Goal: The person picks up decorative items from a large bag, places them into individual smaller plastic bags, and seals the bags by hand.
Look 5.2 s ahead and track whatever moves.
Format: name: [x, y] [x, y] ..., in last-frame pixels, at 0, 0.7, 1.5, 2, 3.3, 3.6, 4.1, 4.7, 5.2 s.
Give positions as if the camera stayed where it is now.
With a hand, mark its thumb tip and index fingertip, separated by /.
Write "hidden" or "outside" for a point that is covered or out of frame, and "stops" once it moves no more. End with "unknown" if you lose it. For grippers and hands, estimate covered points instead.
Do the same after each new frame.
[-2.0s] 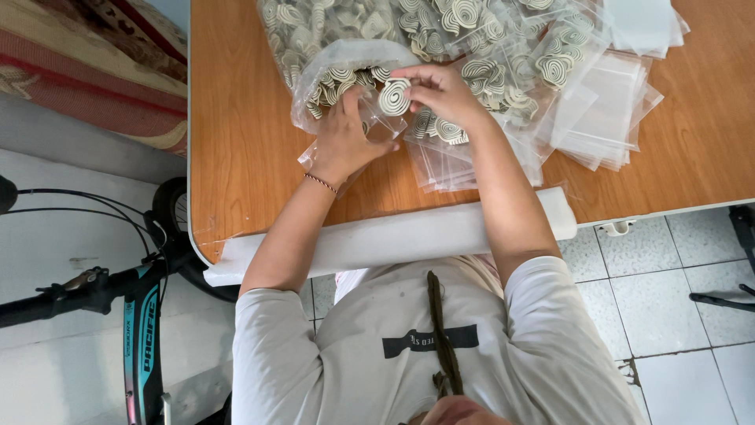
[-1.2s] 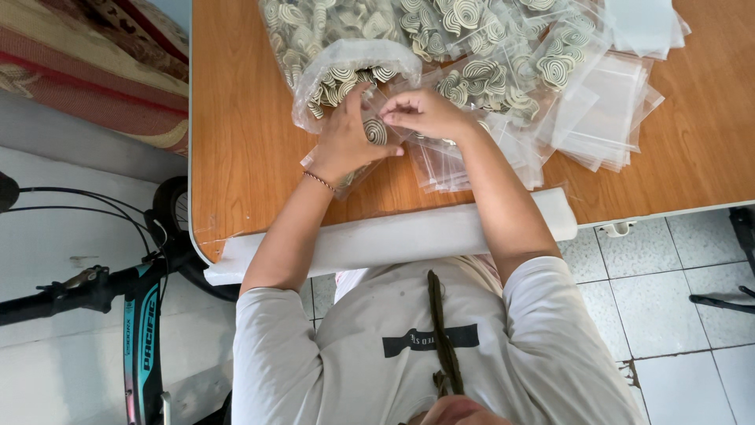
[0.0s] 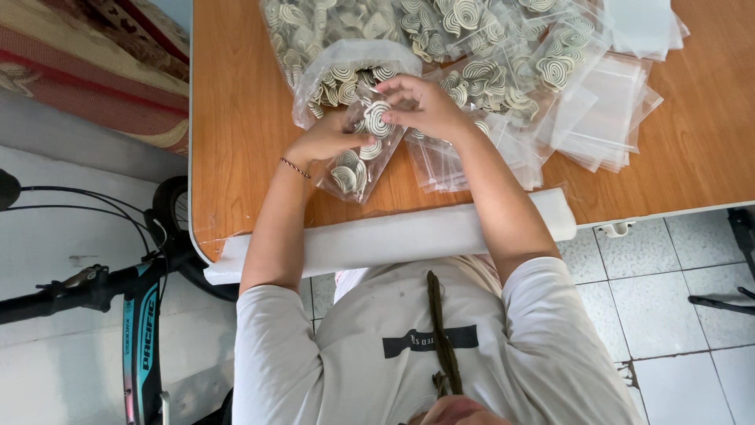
small clear zip bag of spiral pieces: [362, 148] [364, 148] [361, 147] [361, 151] [356, 155] stops
cream spiral-striped piece: [377, 118] [385, 122] [384, 128] [381, 136] [383, 148] [383, 158] stops
left hand: [376, 140]/[378, 119] [378, 141]/[378, 124] [374, 141]/[379, 120] [380, 142]/[378, 120] [401, 166]/[369, 105] [399, 181]/[377, 121] [392, 178]/[379, 122] [392, 180]/[375, 125] [391, 180]/[375, 128]
right hand: [384, 119]/[378, 92] [392, 103]/[384, 96] [388, 109]/[382, 111] [388, 122]/[383, 119] [392, 134]/[398, 141] [406, 105]/[405, 103] [377, 105]/[380, 82] [364, 119]/[366, 101] [358, 124]/[361, 99]

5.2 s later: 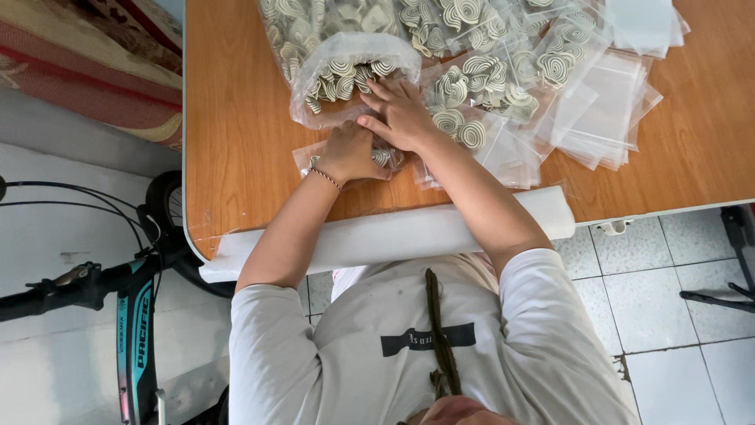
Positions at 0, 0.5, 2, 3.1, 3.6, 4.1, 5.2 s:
small clear zip bag of spiral pieces: [352, 156] [351, 155] [350, 155] [351, 151] [353, 139] [358, 128] [359, 135]
cream spiral-striped piece: [380, 157] [380, 156] [379, 156] [378, 150] [378, 135] [380, 128] [366, 139]
cream spiral-striped piece: hidden hidden hidden [401, 96] [400, 103] [382, 105] [374, 118]
left hand: [390, 177]/[374, 124] [392, 176]/[374, 124] [391, 177]/[374, 122] [393, 168]/[376, 115] [398, 154]/[371, 97] [404, 139]/[372, 76] [351, 116]/[361, 115]
right hand: [358, 119]/[360, 94] [359, 114]/[365, 90] [375, 94]/[352, 73] [410, 91]/[401, 81] [405, 94]/[399, 89] [397, 101]/[395, 95] [393, 116]/[392, 107]

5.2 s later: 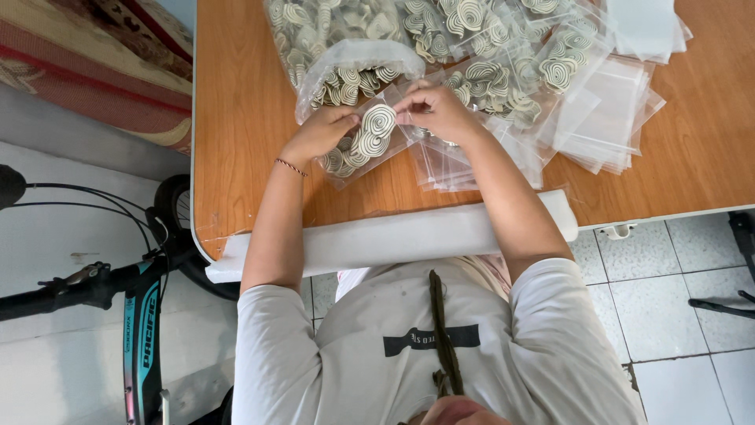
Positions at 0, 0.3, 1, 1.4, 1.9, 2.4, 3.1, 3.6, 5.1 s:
small clear zip bag of spiral pieces: [363, 138] [365, 142] [378, 113] [385, 119] [384, 121] [381, 108] [383, 109] [384, 110] [387, 125]
cream spiral-striped piece: [379, 122] [377, 127] [373, 105] [384, 115] [384, 118] [379, 98] [378, 109] [378, 112] hidden
left hand: [356, 120]/[366, 119] [364, 119]/[365, 131] [384, 117]/[373, 80] [387, 106]/[382, 88] [384, 104]/[382, 98] [386, 111]/[372, 73] [387, 112]/[374, 72] [389, 113]/[375, 69] [388, 112]/[386, 104]
right hand: [397, 120]/[396, 111] [392, 125]/[397, 117] [390, 100]/[393, 95] [391, 102]/[387, 93] [386, 105]/[389, 97] [408, 83]/[399, 74] [399, 104]/[394, 63] [400, 105]/[396, 61] [392, 109]/[392, 104]

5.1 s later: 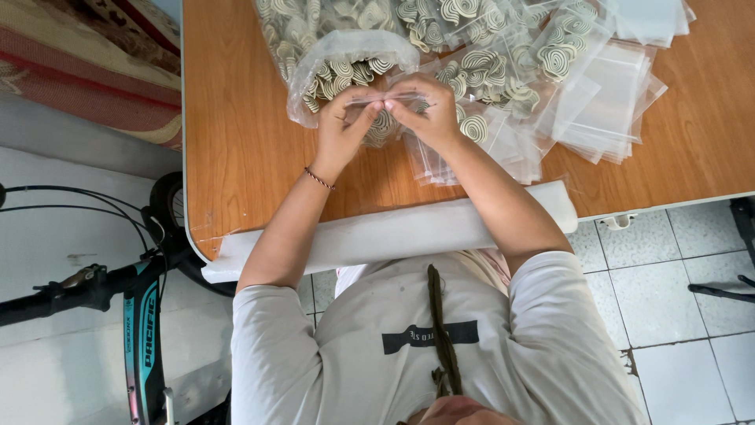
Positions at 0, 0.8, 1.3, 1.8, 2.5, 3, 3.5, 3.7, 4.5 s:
small clear zip bag of spiral pieces: [380, 118] [381, 121] [381, 120] [381, 119] [372, 104] [401, 87] [467, 37] [468, 29] hidden
cream spiral-striped piece: hidden hidden hidden hidden [369, 100] [397, 78] [470, 15] hidden hidden
clear pouch filled with spiral pieces: [461, 122] [461, 122] [461, 122] [461, 122] [461, 122] [461, 122] [461, 122] [461, 122] [458, 93]
left hand: [381, 105]/[379, 97] [379, 105]/[377, 101] [381, 108]/[377, 103] [380, 105]/[376, 99] [361, 88]/[352, 64] [394, 118]/[366, 63] [415, 159]/[417, 142] [416, 170]/[421, 126] [416, 182]/[421, 140]
right hand: [385, 101]/[385, 97] [385, 104]/[386, 100] [387, 107]/[386, 103] [387, 104]/[387, 100] [391, 109]/[390, 93] [410, 114]/[408, 92] [480, 35]/[523, 2] [454, 53]/[488, 6] [455, 99]/[456, 56]

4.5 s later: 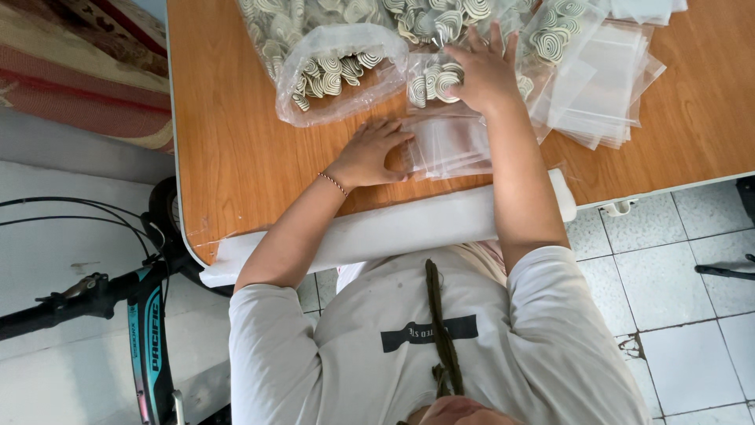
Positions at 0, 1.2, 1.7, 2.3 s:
clear pouch filled with spiral pieces: [446, 85] [462, 83] [467, 91] [448, 114]
left hand: [410, 177]/[413, 134] [423, 171]/[428, 140] [424, 171]/[429, 141] [425, 176]/[420, 132]
right hand: [445, 91]/[444, 46] [522, 134]/[529, 66] [540, 131]/[541, 114] [441, 174]/[449, 174]

